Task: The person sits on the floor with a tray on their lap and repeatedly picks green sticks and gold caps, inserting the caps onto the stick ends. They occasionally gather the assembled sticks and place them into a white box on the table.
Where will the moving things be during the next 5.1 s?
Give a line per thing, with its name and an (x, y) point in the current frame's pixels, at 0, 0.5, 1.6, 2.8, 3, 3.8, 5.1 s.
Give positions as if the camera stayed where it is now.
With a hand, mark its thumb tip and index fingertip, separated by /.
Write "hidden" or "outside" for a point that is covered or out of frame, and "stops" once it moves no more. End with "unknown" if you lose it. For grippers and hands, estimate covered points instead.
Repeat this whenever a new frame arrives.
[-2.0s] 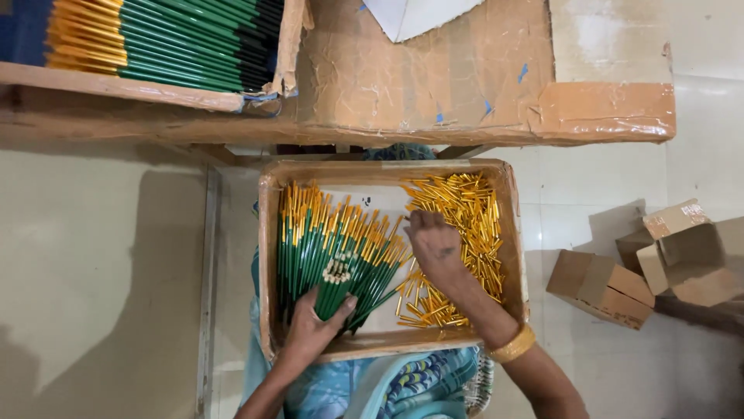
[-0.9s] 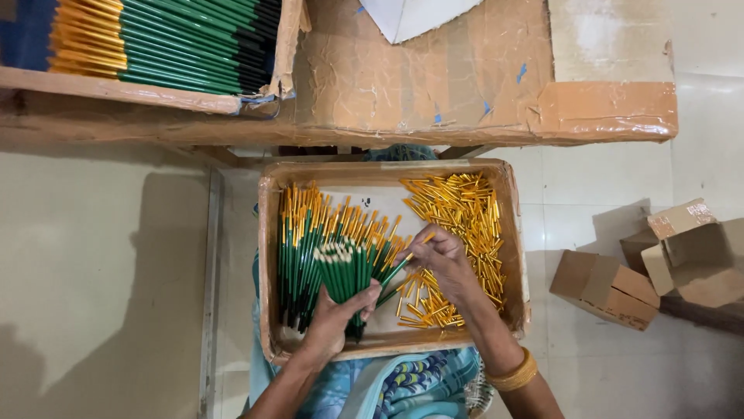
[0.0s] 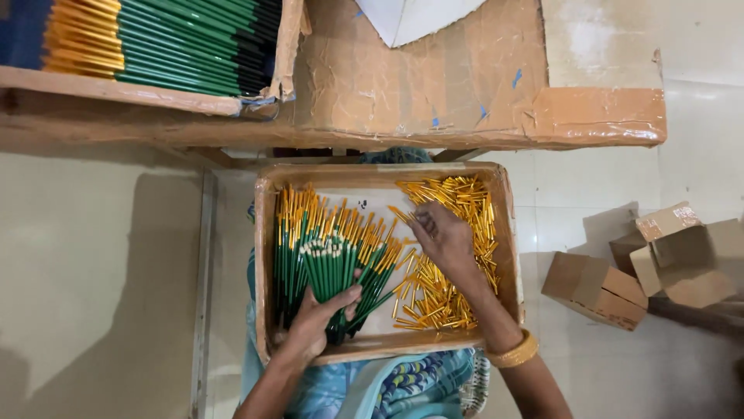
right hand: (412, 224)/(417, 216) (418, 236)/(411, 238) (404, 231)/(402, 228) (408, 233)/(403, 238) (410, 243)/(409, 245) (419, 206)/(423, 204) (407, 229)/(404, 227)

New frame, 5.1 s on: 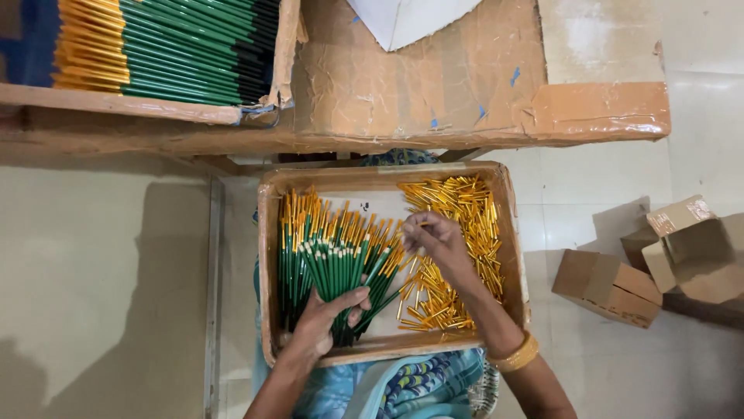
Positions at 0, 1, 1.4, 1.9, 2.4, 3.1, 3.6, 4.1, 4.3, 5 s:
bundle of green sticks: (335, 277) (340, 295) (326, 278) (342, 273) (352, 293) (339, 273) (341, 296) (330, 279) (341, 277) (334, 290)
left hand: (361, 293)/(363, 284) (349, 308)/(345, 286) (349, 288)/(351, 275) (366, 285)/(372, 275) (358, 299)/(350, 283) (364, 289)/(369, 277) (357, 303)/(351, 291) (360, 292)/(361, 282) (365, 288)/(370, 277) (354, 299)/(348, 286)
right hand: (408, 230)/(406, 229) (401, 223)/(400, 226) (414, 210)/(419, 206) (425, 226)/(416, 231) (397, 230)/(397, 231) (407, 236)/(402, 239) (410, 228)/(411, 224) (407, 220)/(410, 214) (412, 233)/(408, 232) (403, 225)/(409, 222)

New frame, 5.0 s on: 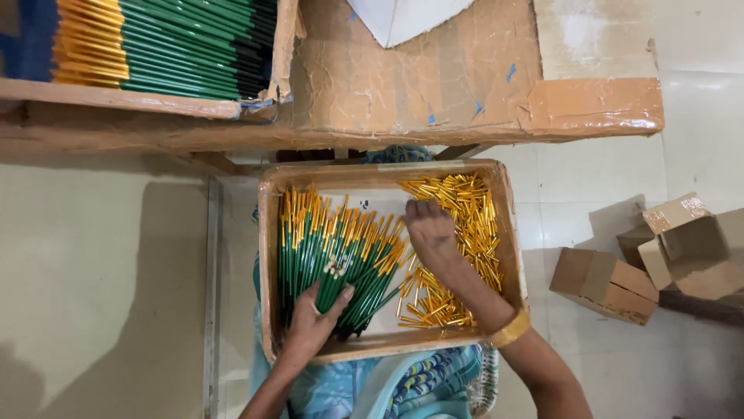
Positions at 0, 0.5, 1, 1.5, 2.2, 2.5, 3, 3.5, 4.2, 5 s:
left hand: (351, 295)/(346, 283) (356, 290)/(361, 278) (362, 291)/(365, 282) (365, 296)/(370, 286) (349, 303)/(347, 291) (354, 297)/(357, 292) (368, 295)/(371, 286) (344, 299)/(340, 290) (356, 287)/(361, 274) (351, 306)/(345, 296)
right hand: (400, 222)/(406, 218) (398, 240)/(395, 240) (399, 257)/(395, 259) (407, 254)/(403, 255) (426, 233)/(423, 224) (422, 225)/(422, 215) (407, 254)/(405, 254) (414, 203)/(415, 192) (411, 236)/(409, 232) (398, 252)/(402, 249)

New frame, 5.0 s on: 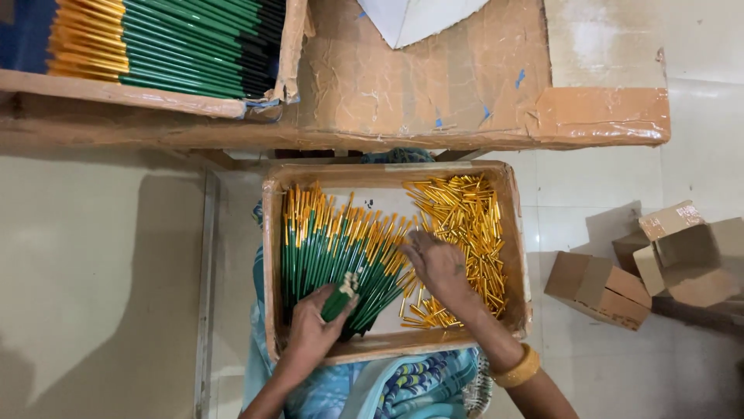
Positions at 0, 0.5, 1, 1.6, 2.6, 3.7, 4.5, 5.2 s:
bundle of green sticks: (339, 298) (332, 279) (340, 278) (326, 295) (361, 287) (354, 286) (343, 274) (333, 284)
left hand: (352, 305)/(346, 295) (358, 292)/(362, 276) (368, 295)/(372, 285) (341, 302)/(342, 294) (373, 294)/(372, 279) (370, 292)/(371, 279) (365, 287)/(374, 274) (348, 290)/(345, 284)
right hand: (400, 251)/(404, 248) (401, 243)/(399, 238) (403, 253)/(402, 255) (423, 200)/(421, 193) (404, 247)/(402, 254) (399, 249)/(397, 254) (407, 237)/(405, 239) (425, 205)/(425, 193)

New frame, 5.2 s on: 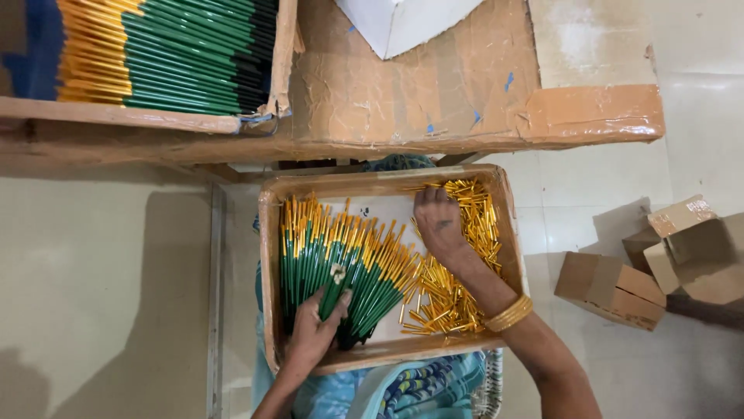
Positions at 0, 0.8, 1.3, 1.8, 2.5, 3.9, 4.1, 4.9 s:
bundle of green sticks: (332, 293) (343, 283) (334, 298) (339, 283) (332, 299) (331, 298) (323, 291) (349, 307)
left hand: (347, 299)/(344, 293) (369, 294)/(375, 281) (344, 309)/(340, 290) (358, 292)/(365, 279) (343, 306)/(340, 292) (341, 310)/(342, 299) (343, 302)/(347, 287) (345, 317)/(347, 298)
right hand: (421, 213)/(420, 200) (413, 244)/(412, 246) (411, 216)/(408, 208) (403, 236)/(401, 237) (404, 222)/(408, 217) (412, 223)/(416, 219) (402, 221)/(406, 219) (390, 263)/(394, 266)

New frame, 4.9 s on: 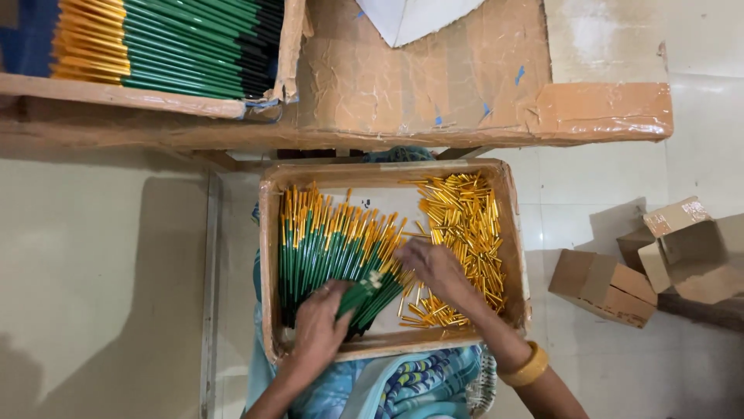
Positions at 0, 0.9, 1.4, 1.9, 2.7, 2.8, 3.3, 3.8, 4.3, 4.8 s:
bundle of green sticks: (357, 296) (349, 277) (346, 288) (345, 281) (330, 286) (330, 282) (356, 274) (365, 282) (334, 288) (353, 280)
left hand: (353, 306)/(354, 287) (370, 288)/(378, 280) (343, 303)/(342, 279) (361, 293)/(370, 280) (340, 300)/(344, 286) (342, 294)/(346, 281) (374, 287)/(382, 272) (383, 291)/(384, 285) (343, 300)/(347, 293) (370, 292)/(380, 283)
right hand: (398, 253)/(402, 256) (418, 239)/(414, 243) (424, 250)/(420, 240) (412, 238)/(407, 241) (441, 219)/(440, 210) (441, 214)/(442, 207) (427, 228)/(428, 224) (412, 252)/(409, 257) (437, 216)/(433, 205) (415, 246)/(412, 250)

